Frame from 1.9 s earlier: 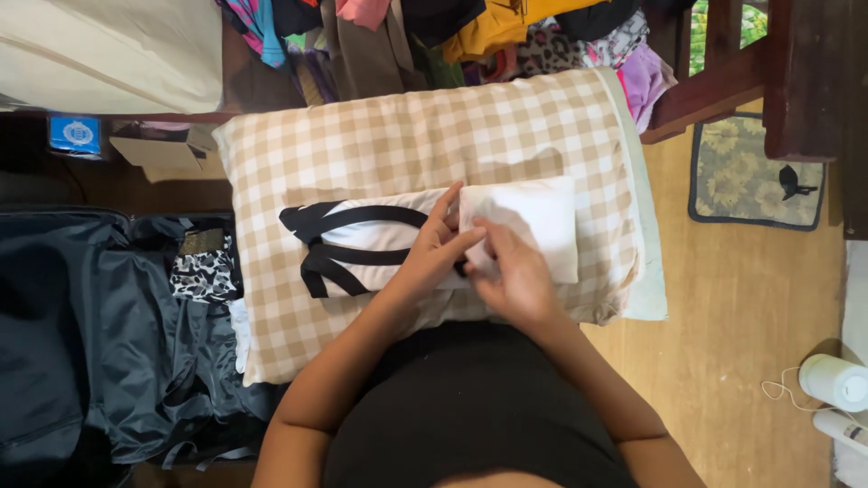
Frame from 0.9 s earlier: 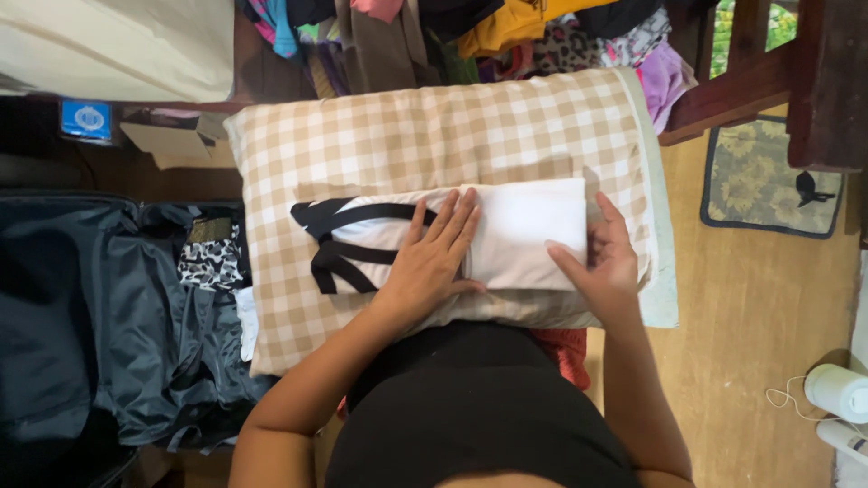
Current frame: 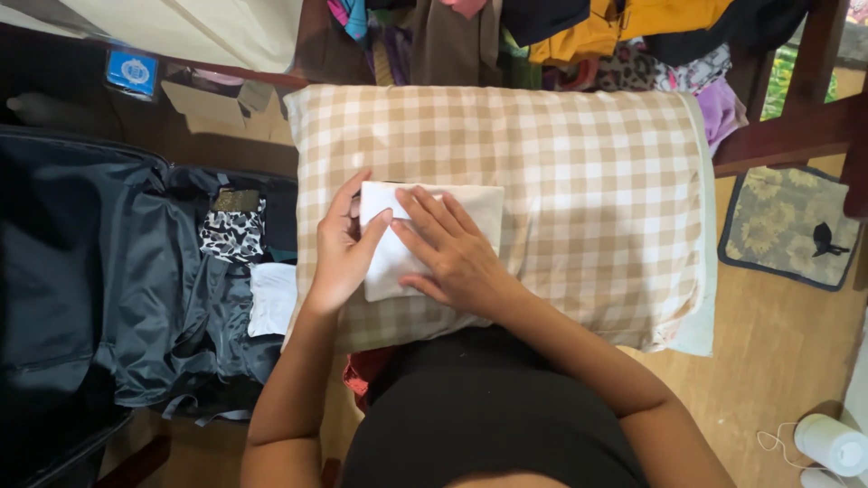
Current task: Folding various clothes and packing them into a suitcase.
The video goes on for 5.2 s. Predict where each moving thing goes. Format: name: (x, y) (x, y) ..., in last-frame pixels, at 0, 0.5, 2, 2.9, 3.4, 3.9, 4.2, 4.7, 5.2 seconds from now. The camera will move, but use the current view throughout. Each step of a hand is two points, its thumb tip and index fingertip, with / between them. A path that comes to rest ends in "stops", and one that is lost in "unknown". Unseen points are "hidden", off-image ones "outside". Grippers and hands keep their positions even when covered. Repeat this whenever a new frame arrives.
white top with black straps: (429, 241) (435, 233) (197, 272) (277, 322) (278, 322) (285, 319) (282, 318) (275, 301) (275, 301)
left hand: (388, 215)/(371, 171) (418, 260)/(420, 203) (182, 302)/(193, 283) (279, 348)/(278, 346) (281, 342)/(284, 335) (299, 319)/(306, 316) (292, 315)/(296, 313) (318, 299)/(322, 293) (255, 198)/(257, 183)
right hand: (404, 280)/(393, 223) (413, 270)/(422, 197) (342, 310)/(296, 243) (320, 322)/(321, 285) (322, 320)/(322, 286) (321, 316)/(321, 284) (321, 316)/(319, 285) (310, 319)/(316, 289) (404, 129)/(401, 92)

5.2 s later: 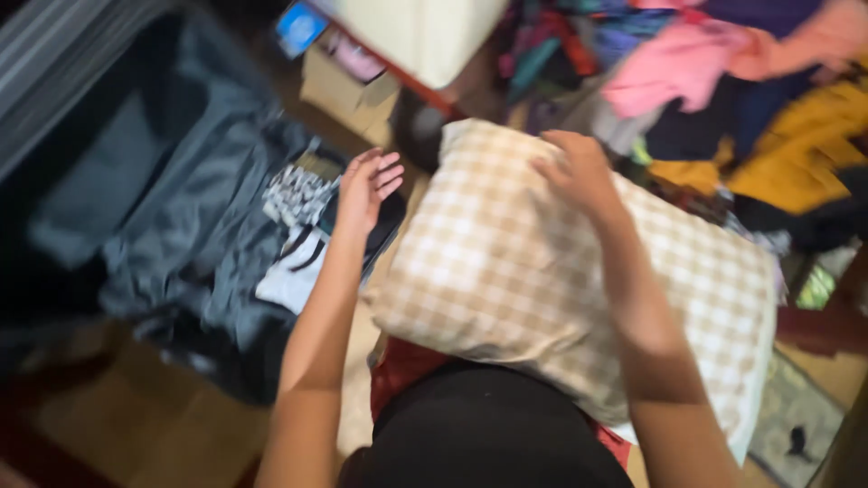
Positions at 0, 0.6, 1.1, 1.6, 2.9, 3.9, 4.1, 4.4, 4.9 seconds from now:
purple leggings: hidden hidden outside outside (659, 251) (620, 249) (594, 229) (610, 256) (636, 270)
left hand: (374, 160)/(378, 149) (679, 149)/(682, 141) (648, 169)/(650, 167) (651, 164)/(648, 167) (611, 180)/(650, 152) (494, 240)/(502, 173) (460, 195)/(464, 126) (432, 188)/(439, 129) (594, 250)/(613, 223)
right hand: (536, 165)/(548, 136) (659, 189)/(668, 214) (748, 135)/(757, 130) outside (601, 377)/(624, 303) (655, 309)/(755, 275) (702, 312)/(728, 284) (750, 345)/(768, 338) (783, 345)/(814, 341)

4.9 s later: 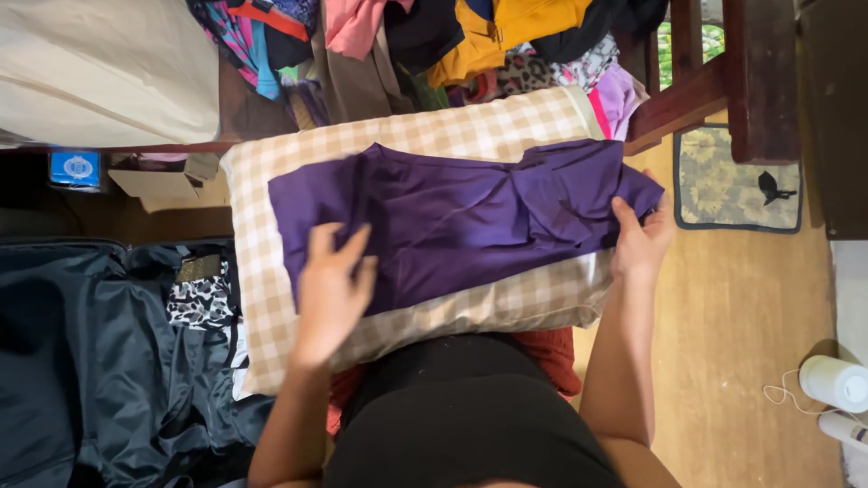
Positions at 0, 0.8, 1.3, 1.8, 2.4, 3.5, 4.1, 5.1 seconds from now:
purple leggings: (454, 224) (392, 226) (447, 225) (445, 228) (436, 224) (435, 221) (427, 232) (411, 219)
left hand: (369, 258)/(364, 225) (407, 269)/(382, 226) (421, 265)/(375, 219) (421, 267)/(375, 221) (423, 264)/(383, 220) (326, 245)/(312, 207) (338, 258)/(332, 223) (302, 274)/(307, 249)
right hand: (617, 196)/(642, 172) (458, 262)/(446, 241) (664, 239)/(697, 220) (591, 205)/(599, 194) (477, 247)/(478, 201) (432, 249)/(432, 196) (574, 212)/(601, 189) (307, 295)/(295, 238)

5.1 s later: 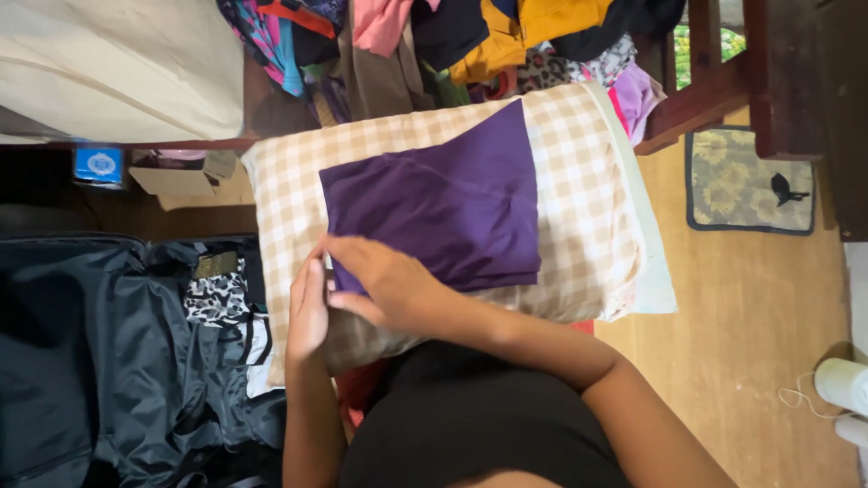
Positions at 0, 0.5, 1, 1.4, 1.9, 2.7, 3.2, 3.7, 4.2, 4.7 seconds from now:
purple leggings: (437, 214) (446, 230) (445, 229) (447, 219) (486, 207) (371, 250) (181, 382) (274, 407) (280, 349) (301, 376)
left hand: (325, 268)/(329, 244) (357, 257)/(340, 220) (372, 300)/(359, 242) (399, 289)/(391, 216) (570, 277)/(565, 212) (311, 310)/(327, 261) (155, 415)/(138, 411) (248, 423)/(243, 430) (262, 365)/(253, 370) (277, 394)/(280, 390)
right hand: (342, 285)/(332, 228) (432, 307)/(434, 238) (387, 304)/(366, 248) (458, 263)/(454, 201) (572, 206)/(558, 199) (367, 248)/(335, 206) (276, 297)/(270, 284) (280, 302)/(286, 286) (284, 307)/(288, 290) (291, 303)/(293, 287)

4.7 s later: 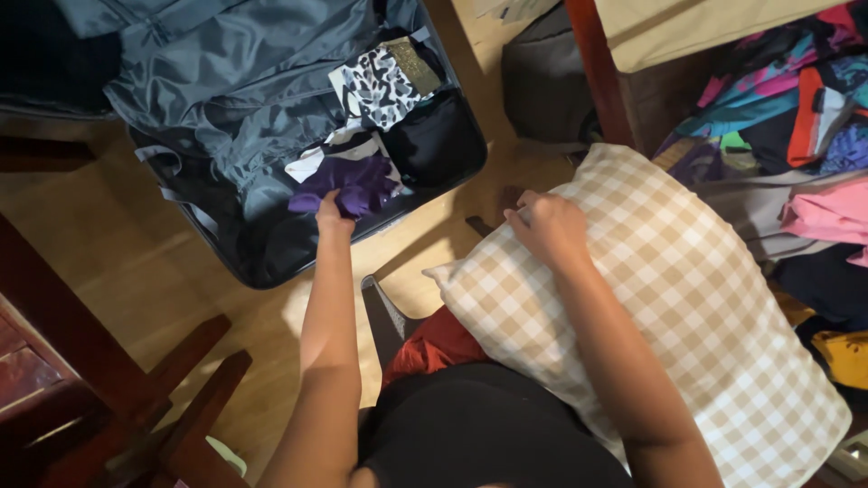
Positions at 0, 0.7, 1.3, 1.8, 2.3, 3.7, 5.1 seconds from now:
purple leggings: (346, 186) (328, 97) stops
orange sports top: hidden hidden hidden outside outside (866, 434) (792, 447)
left hand: (338, 186)/(337, 182) (319, 150)/(320, 144) (472, 131)/(480, 121) (767, 283)/(781, 274) (788, 340)/(794, 332) (774, 346)/(781, 319) (782, 438)/(801, 410)
right hand: (508, 215)/(524, 208) (518, 212)/(532, 206) (519, 202)/(528, 188) (759, 304)/(769, 299) (837, 326)/(850, 322) outside outside

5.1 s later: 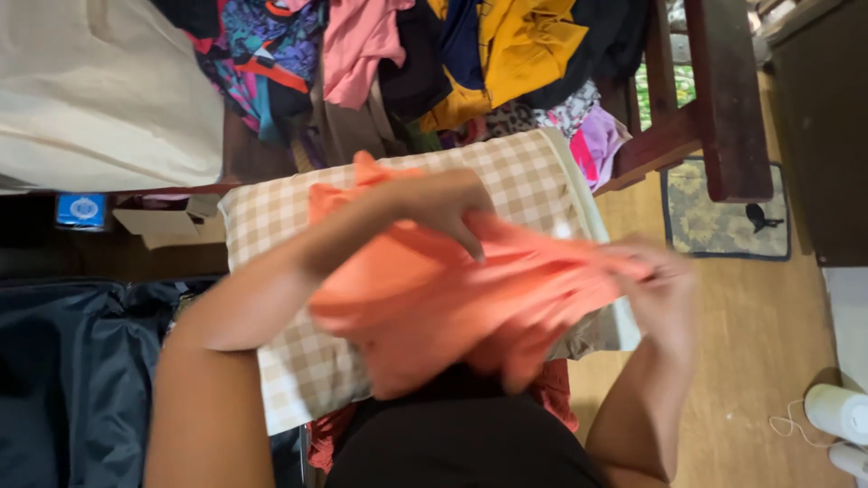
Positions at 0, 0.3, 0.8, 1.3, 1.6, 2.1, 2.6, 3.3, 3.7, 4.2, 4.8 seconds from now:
orange sports top: (441, 285) (514, 191) (476, 210) (456, 256) (456, 253) (455, 251) (460, 245) (381, 270) (369, 271) (387, 261) (373, 260)
left hand: (475, 260)/(469, 226) (425, 105)/(411, 70) (354, 310)/(338, 319) (385, 365)/(371, 333) (379, 364)/(378, 348) (439, 358)/(417, 349) (588, 352)/(562, 341) (368, 403)/(342, 407) (320, 314)/(323, 308) (341, 218)/(344, 214) (314, 258)/(324, 249)
right hand: (606, 264)/(602, 253) (713, 160)/(709, 144) (613, 297)/(605, 284) (555, 352)/(547, 337) (596, 365)/(574, 346) (608, 265)/(611, 249) (586, 223)/(588, 215) (299, 242)/(278, 209) (401, 194)/(413, 198) (426, 220)/(433, 218) (436, 222)/(425, 215)

